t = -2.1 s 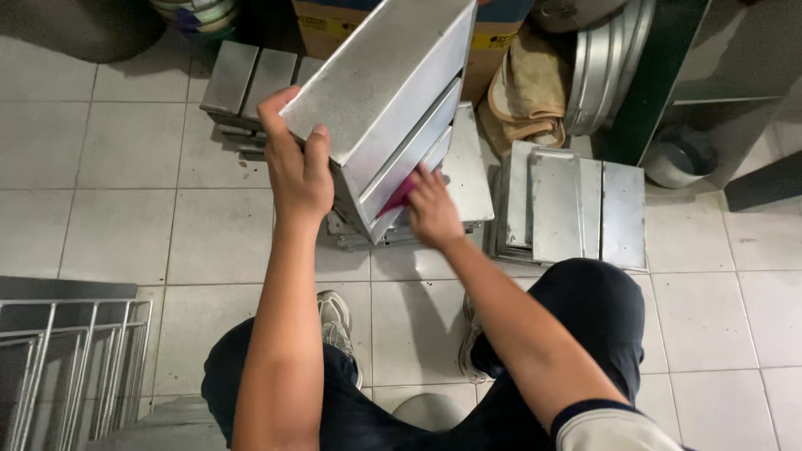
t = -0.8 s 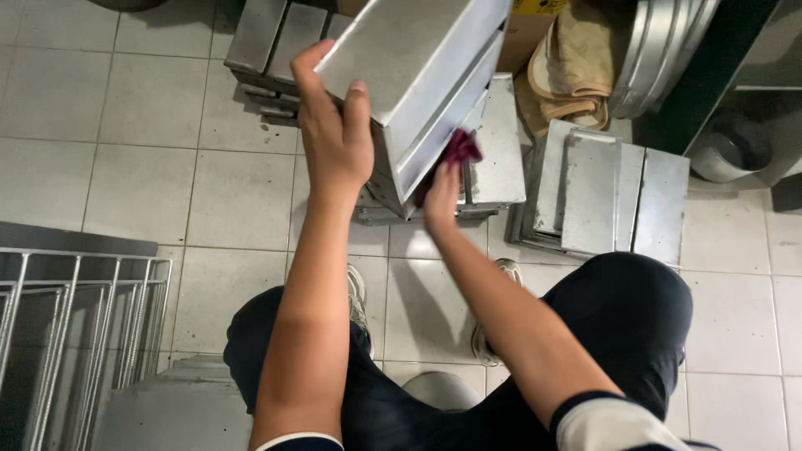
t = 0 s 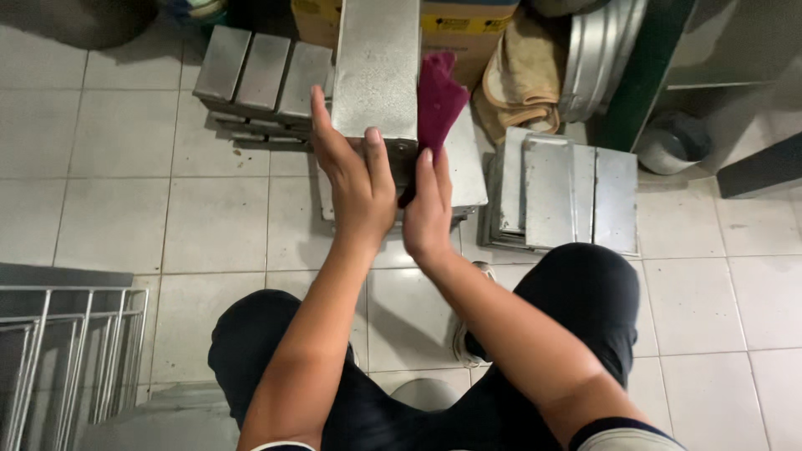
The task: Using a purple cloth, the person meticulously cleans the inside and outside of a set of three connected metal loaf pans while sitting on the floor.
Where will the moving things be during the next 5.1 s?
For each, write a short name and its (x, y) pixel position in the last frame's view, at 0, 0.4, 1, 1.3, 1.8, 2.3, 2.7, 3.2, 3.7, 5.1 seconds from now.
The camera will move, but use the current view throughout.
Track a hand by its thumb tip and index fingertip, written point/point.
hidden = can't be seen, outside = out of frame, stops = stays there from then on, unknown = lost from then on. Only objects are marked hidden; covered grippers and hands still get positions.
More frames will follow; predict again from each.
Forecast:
set of three connected metal loaf pans: (378, 88) (378, 92) (359, 131) (397, 129) (398, 122) (392, 119) (399, 119) (405, 119) (395, 125) (349, 129)
purple cloth: (437, 103) (472, 32) (477, 59) (512, 68) (483, 151) (483, 124) (477, 121) (474, 114) (466, 160) (442, 198)
left hand: (372, 141)/(321, 102) (481, 194)/(454, 121) (480, 208)/(464, 106) (458, 171)/(425, 88) (451, 145)/(398, 70) (453, 136)/(389, 66) (452, 145)/(392, 70) (446, 152)/(393, 75) (450, 151)/(397, 73) (226, 86)/(199, 46)
right hand: (427, 154)/(431, 130) (508, 70)/(497, 47) (504, 92)/(494, 72) (524, 100)/(505, 89) (473, 182)/(462, 187) (475, 173)/(471, 139) (470, 153)/(453, 155) (479, 153)/(459, 135) (465, 189)/(453, 170) (442, 188)/(441, 192)

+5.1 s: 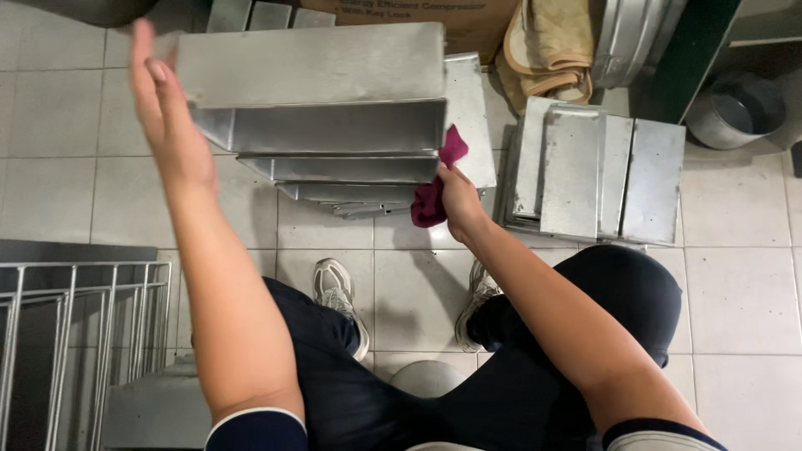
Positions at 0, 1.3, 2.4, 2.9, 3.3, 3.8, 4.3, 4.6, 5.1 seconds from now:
set of three connected metal loaf pans: (320, 115) (394, 145) (339, 101) (375, 90) (445, 96) (421, 130) (410, 137) (405, 138) (422, 129)
purple cloth: (436, 185) (396, 108) (438, 163) (511, 98) (532, 117) (558, 91) (417, 115) (475, 86) (366, 154)
left hand: (153, 78)/(138, 32) (328, 194)/(210, 62) (272, 80)/(277, 92) (291, 131)/(301, 160) (293, 132)/(310, 125) (282, 138)/(290, 105) (271, 149)/(306, 129) (265, 145)/(299, 129) (276, 162)/(313, 139)
right hand: (436, 175)/(434, 179) (393, 164)/(359, 114) (448, 158)/(444, 150) (540, 75)/(519, 80) (573, 75)/(552, 64) (582, 89)/(580, 77) (406, 161)/(394, 146) (482, 111)/(461, 90) (350, 198)/(323, 181)

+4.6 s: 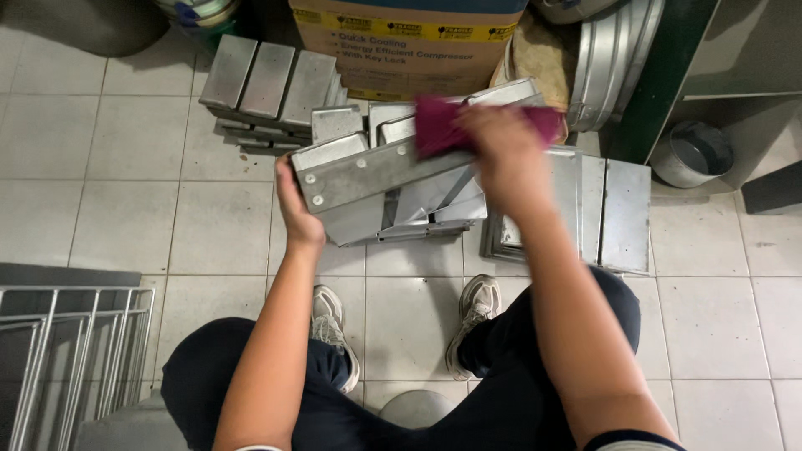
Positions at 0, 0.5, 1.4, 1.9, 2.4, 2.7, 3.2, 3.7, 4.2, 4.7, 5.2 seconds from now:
set of three connected metal loaf pans: (414, 169) (427, 162) (426, 170) (428, 154) (428, 166) (425, 161) (429, 156) (430, 165) (435, 160) (448, 160) (426, 170)
purple cloth: (476, 125) (377, 183) (471, 127) (408, 167) (519, 103) (455, 147) (427, 161) (522, 101) (403, 140) (631, 98) (666, 104)
left hand: (284, 172)/(316, 158) (290, 188)/(325, 168) (301, 185)/(334, 167) (382, 231)/(323, 147) (368, 231)/(331, 150) (358, 228)/(322, 146) (364, 219)/(325, 141) (365, 224)/(331, 145) (367, 227)/(328, 148) (446, 231)/(427, 131) (535, 176)/(543, 72)
right hand: (482, 147)/(464, 128) (360, 223)/(335, 207) (464, 160)/(453, 125) (410, 209)/(387, 174) (512, 137)/(508, 108) (448, 171)/(431, 152) (430, 206)/(410, 175) (515, 135)/(523, 104) (413, 166)/(391, 144) (654, 108)/(644, 102) (725, 94)/(708, 84)

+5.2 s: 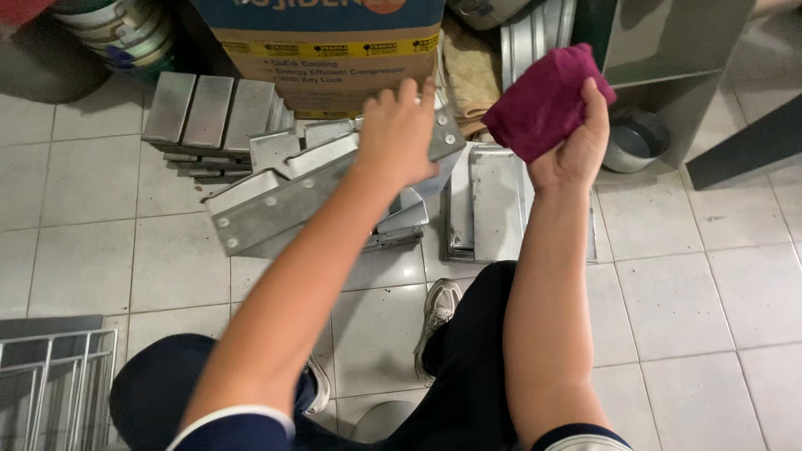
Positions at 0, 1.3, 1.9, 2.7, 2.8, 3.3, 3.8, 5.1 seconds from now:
set of three connected metal loaf pans: (336, 188) (296, 158) (293, 152) (289, 158) (289, 158) (319, 147) (310, 140) (315, 155)
purple cloth: (545, 103) (304, 153) (248, 175) (373, 99) (395, 89) (317, 133) (266, 180) (393, 90)
left hand: (443, 182)/(431, 84) (265, 232)/(181, 158) (251, 231)/(171, 157) (258, 229)/(164, 156) (271, 229)/(180, 156) (286, 230)/(203, 156) (283, 224)/(203, 154) (296, 235)/(211, 160)
right hand: (588, 89)/(580, 81) (303, 195)/(287, 176) (250, 232)/(241, 213) (361, 134)/(349, 108) (389, 127)/(386, 99) (304, 171)/(295, 153) (251, 246)/(245, 221) (366, 132)/(367, 114)

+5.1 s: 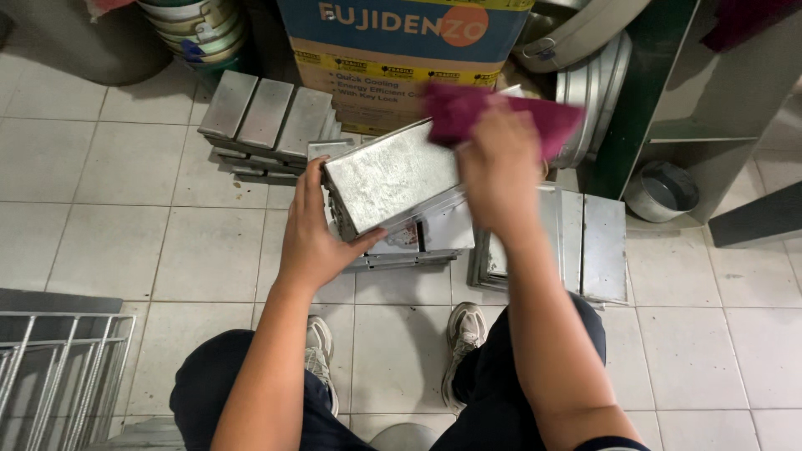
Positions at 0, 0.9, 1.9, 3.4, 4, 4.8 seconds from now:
set of three connected metal loaf pans: (420, 169) (462, 182) (405, 190) (374, 183) (385, 189) (385, 189)
purple cloth: (499, 119) (570, 100) (544, 133) (606, 145) (653, 170) (658, 169)
flat metal loaf pan lid: (549, 232) (549, 232) (549, 232) (549, 232) (549, 232) (673, 200)
left hand: (386, 242)/(325, 162) (419, 270)/(372, 183) (428, 256)/(440, 232) (422, 250)/(465, 239) (505, 306)/(500, 291) (533, 285)/(529, 283)
right hand: (464, 154)/(468, 137) (595, 128)/(575, 124) (565, 148)/(550, 142) (657, 147)/(647, 130) (713, 169)/(699, 147) (720, 165)/(710, 148)

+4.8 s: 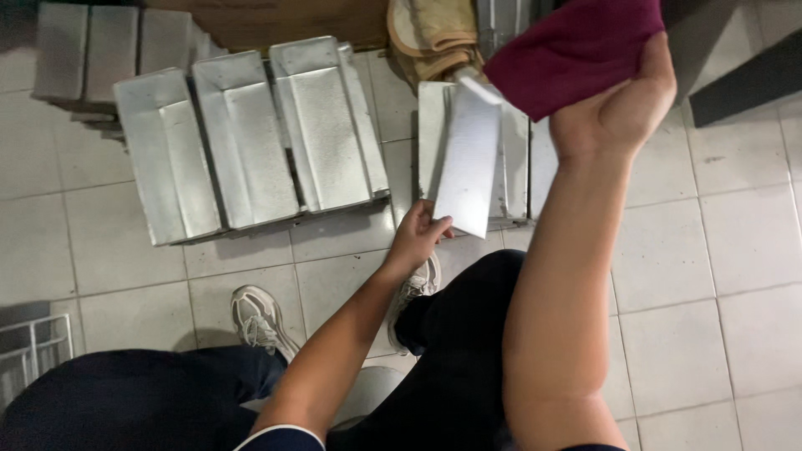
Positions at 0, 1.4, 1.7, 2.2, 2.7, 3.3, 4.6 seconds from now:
purple cloth: (574, 55) (360, 116) (369, 118) (367, 121) (363, 126) (357, 131) (354, 132)
flat metal loaf pan lid: (469, 157) (234, 281) (232, 280) (232, 288) (230, 269) (206, 187) (186, 138)
left hand: (452, 227)/(449, 223) (218, 382)/(207, 380) (211, 383)/(201, 382) (208, 392)/(199, 389) (212, 371)/(203, 371) (183, 282)/(176, 282) (140, 231)/(146, 261)
right hand: (658, 34)/(642, 8) (360, 148)/(374, 128) (375, 151)/(382, 128) (376, 155)/(379, 130) (375, 157)/(378, 121) (368, 163)/(373, 129) (362, 166)/(372, 132)

